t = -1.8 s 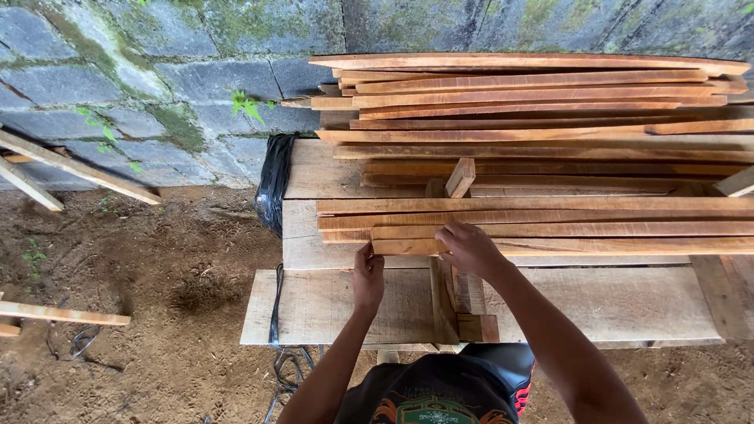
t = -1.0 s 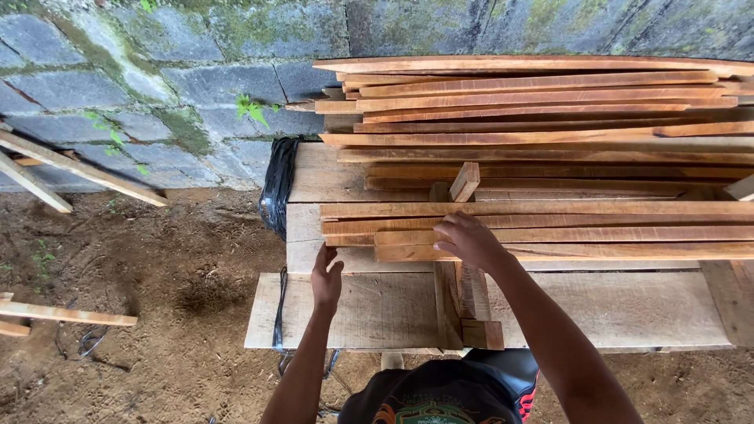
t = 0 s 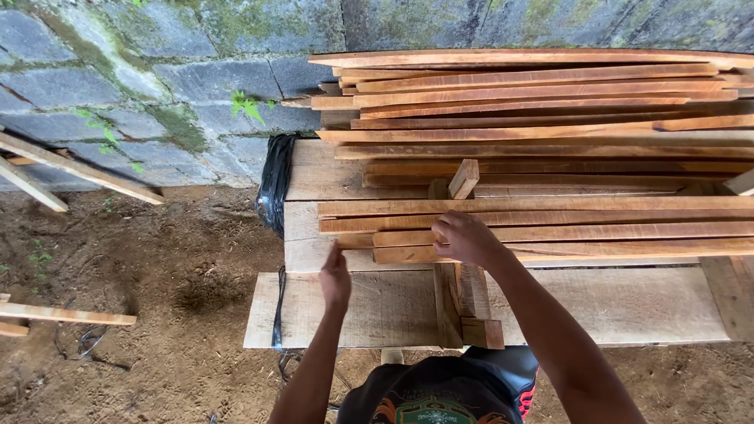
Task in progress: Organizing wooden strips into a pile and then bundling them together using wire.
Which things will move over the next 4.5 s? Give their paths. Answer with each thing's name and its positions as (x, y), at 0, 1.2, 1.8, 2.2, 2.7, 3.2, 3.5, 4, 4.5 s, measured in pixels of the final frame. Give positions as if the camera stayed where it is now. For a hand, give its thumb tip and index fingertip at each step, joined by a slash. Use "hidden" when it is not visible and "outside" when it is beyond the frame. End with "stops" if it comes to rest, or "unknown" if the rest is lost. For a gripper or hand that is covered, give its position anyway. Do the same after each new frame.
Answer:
wooden strip pair: (556, 218) (556, 218) (547, 217) (562, 219) (572, 215) stops
left hand: (344, 254)/(339, 239) (370, 264)/(370, 238) (330, 256)/(321, 226) (351, 257)/(349, 223) (365, 261)/(367, 223) (354, 259)/(348, 224) (340, 251)/(330, 216) (364, 245)/(364, 214) (366, 239)/(364, 207)
right hand: (437, 243)/(443, 234) (435, 243)/(434, 226) (391, 230)/(394, 217) (419, 229)/(424, 219) (438, 227)/(439, 217) (433, 221)/(433, 212) (393, 216)/(390, 194) (430, 214)/(431, 203) (444, 207)/(446, 199)

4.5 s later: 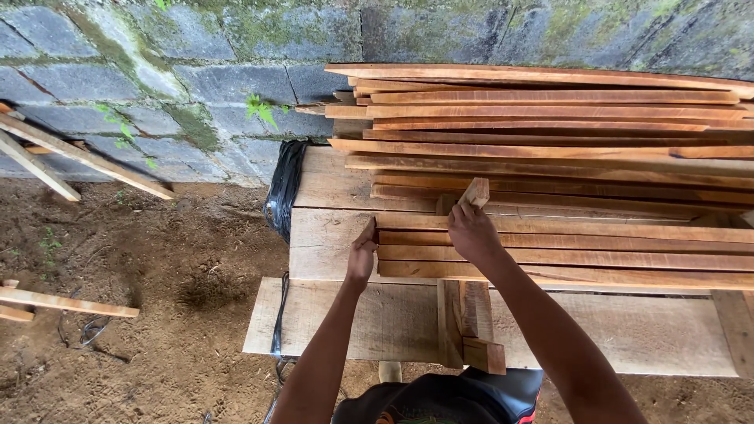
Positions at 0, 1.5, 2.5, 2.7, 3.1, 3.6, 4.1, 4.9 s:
wooden strip pair: (583, 276) (583, 276) (583, 276) (583, 276) (593, 267) (602, 279) (591, 281) (613, 302)
wooden strip pair: (583, 227) (619, 222) stops
left hand: (374, 250)/(374, 218) (432, 280)/(428, 229) (535, 282)/(549, 231) (542, 285)/(546, 232) (556, 273)/(546, 248) (568, 288)/(566, 271) (539, 294)/(554, 273) (505, 308)/(508, 295)
right hand: (454, 223)/(458, 216) (472, 275)/(489, 242) (658, 281)/(666, 240) (649, 296)/(668, 243) outside/(710, 276) (751, 293)/(738, 291) (669, 297)/(675, 277) (682, 324)/(679, 315)

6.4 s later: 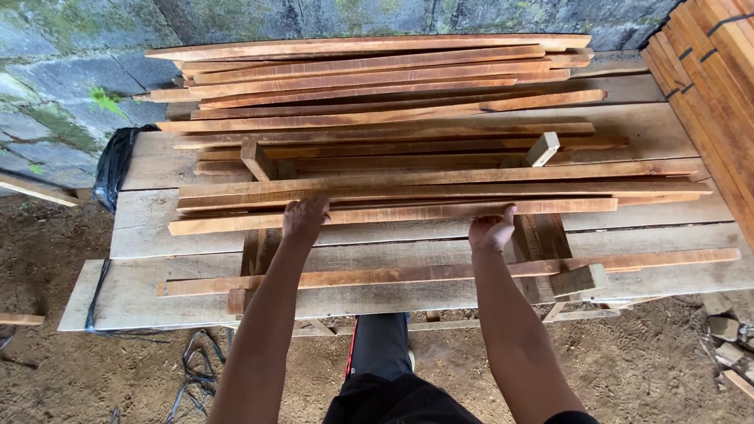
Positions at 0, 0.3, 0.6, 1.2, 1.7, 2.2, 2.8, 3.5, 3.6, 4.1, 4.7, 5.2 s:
wooden strip pair: (401, 213) (401, 223) (400, 229) (402, 231) (425, 236) (434, 243) (440, 263) stops
wooden strip pair: (436, 192) (436, 192) (436, 192) (436, 192) (436, 192) (436, 192) (436, 192) (432, 206) (429, 202) (431, 194) (434, 197) (437, 207)
left hand: (323, 222)/(324, 207) (325, 237)/(326, 217) (326, 240)/(327, 225) (324, 242)/(326, 226) (325, 254)/(326, 237) (334, 246)/(319, 243) (324, 260)/(317, 270) (305, 219)/(307, 224) (304, 217)/(303, 224) (304, 215)/(308, 220) (337, 208)/(336, 196) (334, 226)/(336, 209)
right hand: (521, 206)/(501, 203) (517, 219)/(502, 209) (505, 215)/(513, 213) (474, 224)/(472, 221) (464, 245)/(481, 229) (465, 239)/(479, 230) (477, 247)/(487, 255) (498, 206)/(496, 212) (498, 204)/(498, 212) (486, 192)/(505, 206) (498, 190)/(484, 191) (490, 202)/(520, 192)

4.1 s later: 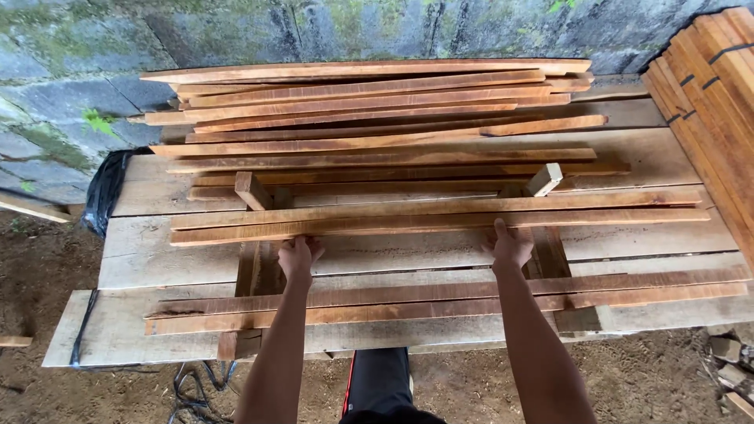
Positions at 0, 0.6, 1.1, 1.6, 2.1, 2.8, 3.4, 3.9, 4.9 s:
wooden strip pair: (434, 221) (436, 223) (439, 233) (447, 242) (444, 257) (440, 272) (431, 268) stops
wooden strip pair: (434, 206) (434, 206) (434, 206) (434, 206) (434, 206) (434, 206) (434, 206) (432, 208) (433, 228)
left hand: (302, 237)/(305, 241) (336, 229)/(335, 218) (332, 248)/(335, 231) (338, 264)/(337, 243) (334, 260)/(322, 263) (322, 274)/(311, 281) (319, 250)/(305, 270) (333, 214)/(329, 209) (334, 239)/(326, 228)
right hand: (489, 215)/(509, 229) (501, 212)/(487, 211) (494, 226)/(524, 216) (461, 252)/(471, 236) (464, 253)/(475, 250) (467, 268)/(475, 268) (477, 227)/(478, 234) (498, 199)/(486, 211) (439, 238)/(451, 216)

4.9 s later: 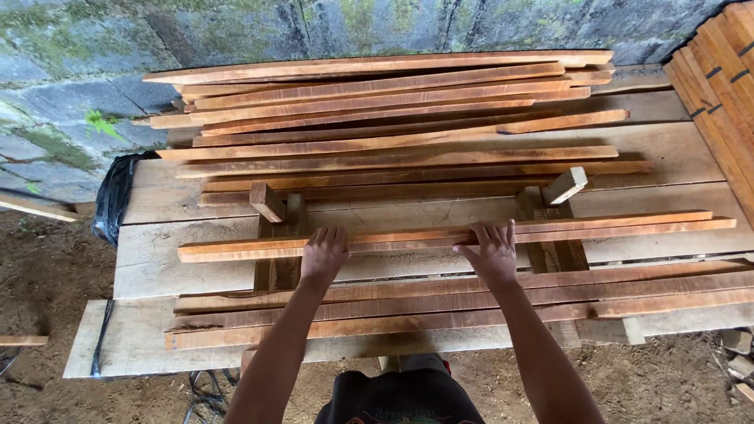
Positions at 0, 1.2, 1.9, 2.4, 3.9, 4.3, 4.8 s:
wooden strip pair: (448, 237) (449, 262) (444, 259) (428, 248) stops
left hand: (348, 249)/(340, 239) (346, 265)/(337, 269) (346, 269)/(332, 257) (356, 275)/(344, 250) (198, 298)/(196, 275) (203, 291)/(202, 267) (133, 312)/(116, 314)
right hand: (455, 249)/(468, 226) (466, 261)/(473, 258) (460, 270)/(470, 246) (444, 280)/(463, 251) (267, 290)/(283, 260) (256, 280)/(290, 259) (179, 303)/(219, 262)

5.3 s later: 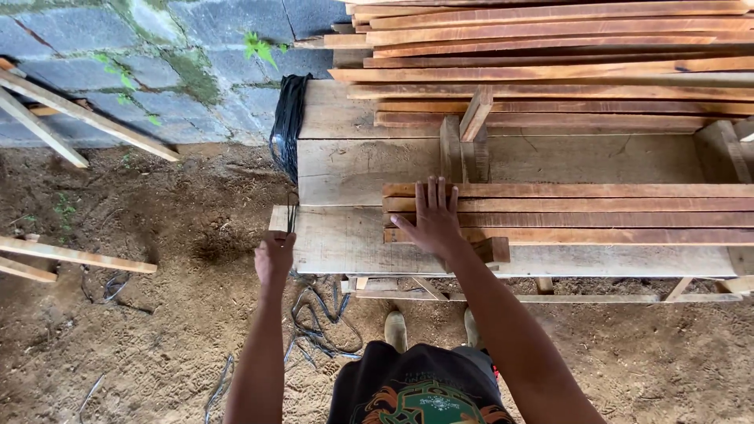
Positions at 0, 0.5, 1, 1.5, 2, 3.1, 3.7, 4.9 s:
black tying wire: (290, 221) (284, 217) (270, 230) (322, 204) (371, 174) (487, 144) (471, 168) (466, 170)
left hand: (291, 237)/(284, 240) (286, 232)/(284, 232) (269, 235)/(271, 240) (335, 195)/(340, 184) (347, 256)/(354, 256) (450, 225)/(467, 213) (467, 172)/(465, 184) (451, 172)/(454, 172)
right hand: (393, 218)/(419, 184) (392, 217)/(418, 183) (394, 214)/(420, 181) (366, 166)/(354, 165) (413, 64)/(396, 72) (476, 140)/(462, 149) (473, 169)/(466, 169) (470, 185)/(464, 181)

